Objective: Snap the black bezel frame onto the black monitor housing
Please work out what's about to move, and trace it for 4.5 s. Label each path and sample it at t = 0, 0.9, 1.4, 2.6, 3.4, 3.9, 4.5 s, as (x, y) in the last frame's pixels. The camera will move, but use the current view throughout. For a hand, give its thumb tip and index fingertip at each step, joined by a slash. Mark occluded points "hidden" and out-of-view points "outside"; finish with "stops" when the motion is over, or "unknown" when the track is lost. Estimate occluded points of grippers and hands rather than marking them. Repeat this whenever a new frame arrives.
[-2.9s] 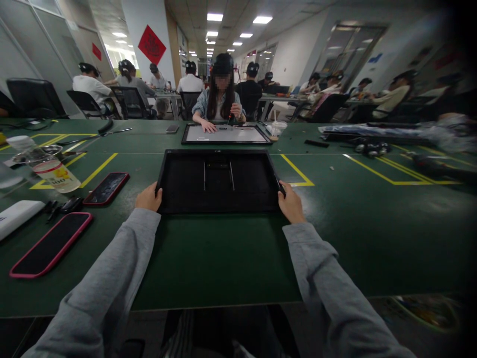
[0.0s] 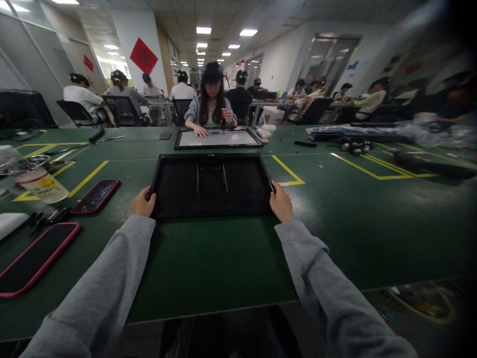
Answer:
black bezel frame: (212, 185) (216, 154) (213, 168) (213, 167) (214, 171) (214, 176) (214, 177)
left hand: (156, 194)/(152, 186) (144, 184)/(129, 171) (149, 186)/(143, 174) (149, 186)/(141, 175) (150, 188)/(145, 176) (153, 190)/(149, 180) (153, 190)/(149, 179)
right hand: (273, 192)/(271, 180) (295, 181)/(308, 164) (281, 183)/(286, 169) (283, 182)/(287, 171) (280, 183)/(283, 174) (277, 186)/(279, 177) (277, 187)/(279, 178)

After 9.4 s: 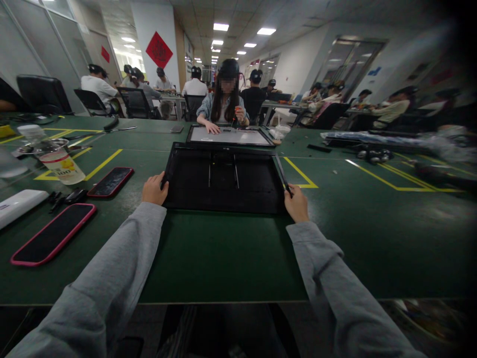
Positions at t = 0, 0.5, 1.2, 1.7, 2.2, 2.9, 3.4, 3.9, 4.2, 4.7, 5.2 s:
black bezel frame: (226, 178) (226, 178) (226, 178) (226, 179) (225, 174) (228, 167) (225, 176) (225, 175) (224, 178) (224, 179) (274, 188)
black monitor housing: (224, 181) (224, 181) (224, 181) (224, 181) (224, 181) (224, 181) (224, 181) (224, 181) (224, 181) (225, 180) (275, 189)
left hand: (167, 182)/(165, 173) (168, 182)/(165, 172) (168, 182)/(165, 173) (168, 183)/(166, 173) (166, 180)/(163, 167) (165, 177)/(161, 164) (168, 182)/(167, 171) (166, 181)/(164, 170) (167, 183)/(164, 173) (167, 182)/(163, 175) (216, 190)/(210, 180)
right hand: (286, 192)/(287, 185) (286, 192)/(286, 185) (286, 192)/(287, 186) (286, 192)/(286, 186) (288, 190)/(290, 180) (295, 185)/(298, 172) (287, 189)/(288, 178) stops

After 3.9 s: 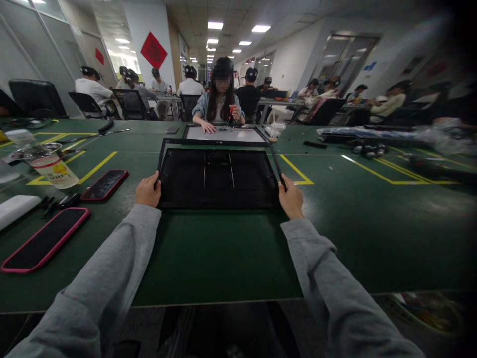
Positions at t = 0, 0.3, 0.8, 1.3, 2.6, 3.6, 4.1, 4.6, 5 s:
black bezel frame: (219, 174) (219, 177) (219, 179) (269, 186) (223, 186) (229, 186) (234, 151) (232, 155) (227, 175)
black monitor housing: (219, 179) (219, 179) (220, 180) (269, 187) (223, 187) (229, 187) stops
left hand: (160, 182)/(158, 171) (161, 184)/(158, 174) (162, 183)/(158, 176) (211, 190)/(205, 180) (164, 188)/(159, 181) (171, 191)/(167, 181) (157, 181)/(142, 166) (155, 179)/(141, 162) (162, 184)/(156, 170)

